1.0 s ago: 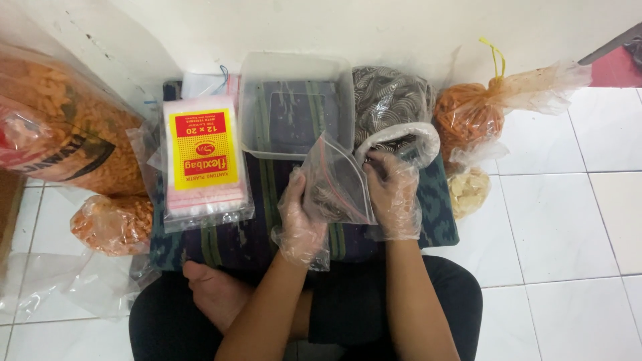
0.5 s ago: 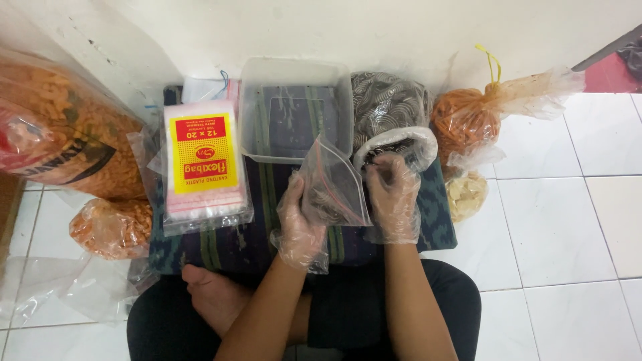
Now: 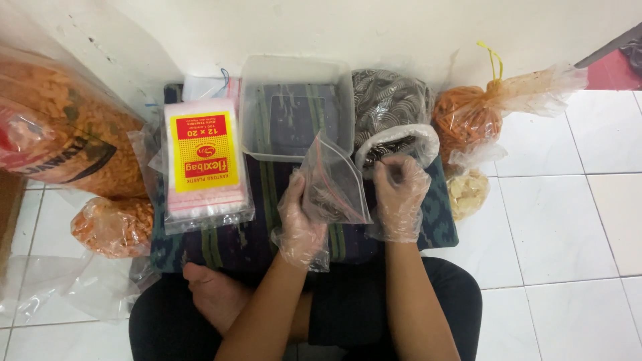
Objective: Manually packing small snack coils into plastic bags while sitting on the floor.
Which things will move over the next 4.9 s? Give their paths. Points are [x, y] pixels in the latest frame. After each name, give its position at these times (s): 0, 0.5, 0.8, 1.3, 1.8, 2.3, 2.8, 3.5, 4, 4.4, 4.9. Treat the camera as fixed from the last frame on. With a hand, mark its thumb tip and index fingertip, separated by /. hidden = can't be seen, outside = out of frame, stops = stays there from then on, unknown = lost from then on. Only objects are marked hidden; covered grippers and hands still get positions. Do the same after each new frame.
right hand: [377, 163]/[383, 161] [381, 159]/[383, 159] [389, 157]/[397, 162] [404, 162]/[406, 155] [389, 157]/[393, 153] [403, 156]/[406, 156] [384, 157]/[380, 135] [368, 187]/[372, 180] [365, 180]/[369, 173] [370, 187]/[370, 178] [379, 189]/[379, 182]

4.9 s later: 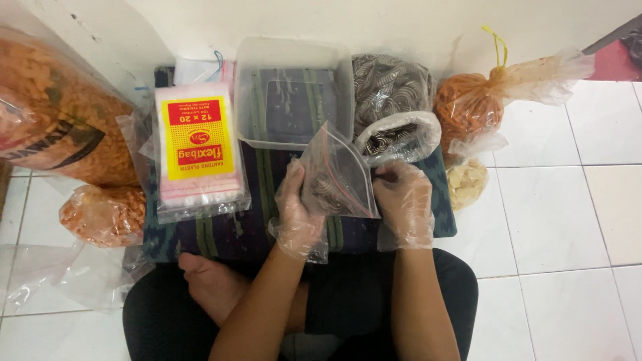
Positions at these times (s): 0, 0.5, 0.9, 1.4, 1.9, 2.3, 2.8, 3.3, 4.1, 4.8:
small clear zip bag with red seal: [337, 179] [353, 188] [357, 191] [340, 182] stops
dark striped snack coil: [388, 178] [428, 197] [395, 193] hidden hidden hidden hidden hidden hidden hidden
left hand: [303, 161]/[303, 159] [309, 172]/[316, 177] [315, 174]/[326, 172] [305, 161]/[311, 162] [306, 160]/[308, 160] [307, 160]/[305, 157] [307, 159]/[306, 156] [305, 158]/[306, 157] [306, 160]/[308, 155] [302, 168]/[310, 161]
right hand: [379, 180]/[378, 173] [437, 199]/[463, 211] [402, 199]/[411, 200] [390, 156]/[394, 149] [368, 159]/[374, 143] [366, 153]/[371, 144] [369, 157]/[371, 147] [369, 157]/[374, 143] [368, 157]/[373, 144] [373, 157]/[373, 151]

